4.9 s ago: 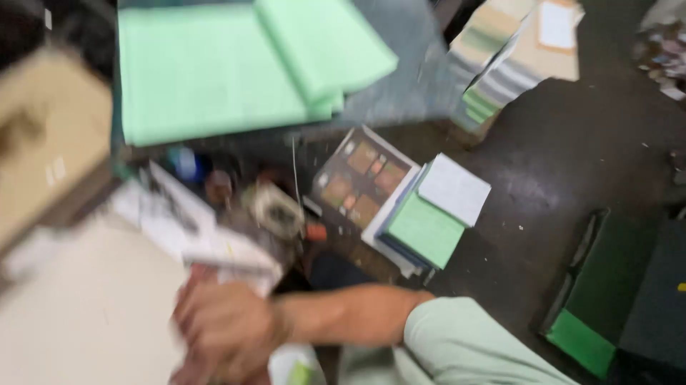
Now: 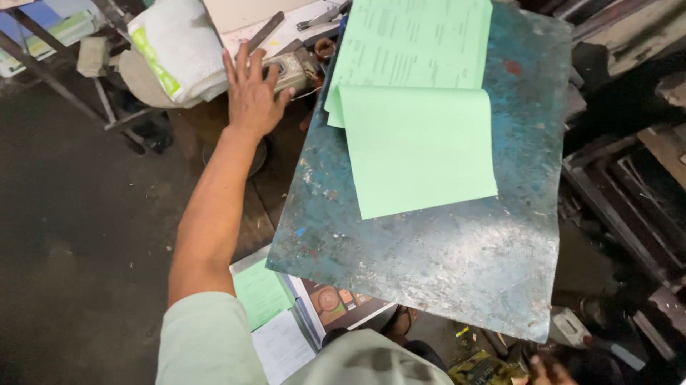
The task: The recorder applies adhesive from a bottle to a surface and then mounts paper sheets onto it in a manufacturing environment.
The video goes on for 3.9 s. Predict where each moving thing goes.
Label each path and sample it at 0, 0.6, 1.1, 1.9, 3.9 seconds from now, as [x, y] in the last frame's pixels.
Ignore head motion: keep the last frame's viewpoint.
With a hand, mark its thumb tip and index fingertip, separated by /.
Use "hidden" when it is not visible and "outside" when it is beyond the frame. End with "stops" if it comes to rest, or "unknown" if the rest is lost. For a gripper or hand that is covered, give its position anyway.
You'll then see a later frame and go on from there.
right hand: [534, 354]/[536, 353] [540, 220]/[551, 199] [559, 236]/[568, 217] [563, 240]/[573, 222] [582, 136]/[592, 103]

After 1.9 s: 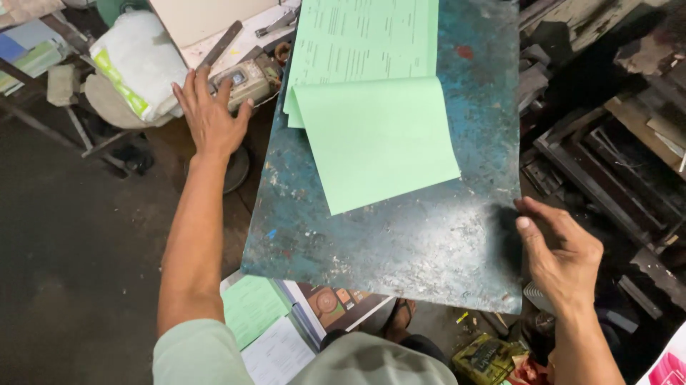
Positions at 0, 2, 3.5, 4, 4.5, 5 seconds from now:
flat grey drive belt: hidden [513, 87] [449, 153] [500, 93] [417, 161] [481, 97]
spoked metal flywheel: hidden [451, 151] hidden [472, 134] [455, 144] [437, 154]
right hand: [521, 217]/[529, 198] [540, 115]/[545, 82] [522, 93]/[518, 77] [496, 129]/[481, 83] [504, 113]/[494, 96] [552, 83]/[538, 59]

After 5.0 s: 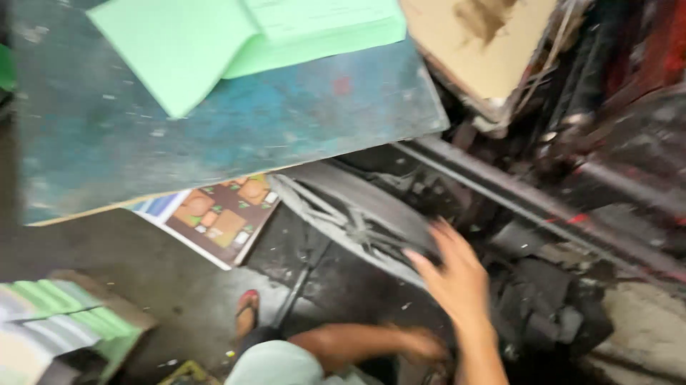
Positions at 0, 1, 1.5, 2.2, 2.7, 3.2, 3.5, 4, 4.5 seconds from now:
flat grey drive belt: [388, 210] [375, 235] [420, 242] [369, 218] [420, 220] hidden hidden hidden hidden
spoked metal flywheel: [352, 231] [350, 253] [385, 259] [338, 237] [372, 232] stops
left hand: [434, 368]/[437, 359] [476, 326]/[468, 312] [298, 295]/[296, 292] [474, 309]/[462, 294] [319, 309]/[315, 307] [92, 287]/[92, 285] [70, 291]/[74, 289] outside outside
right hand: [410, 256]/[434, 228] [514, 321]/[531, 320] [314, 222]/[332, 198] [438, 334]/[458, 322] unknown

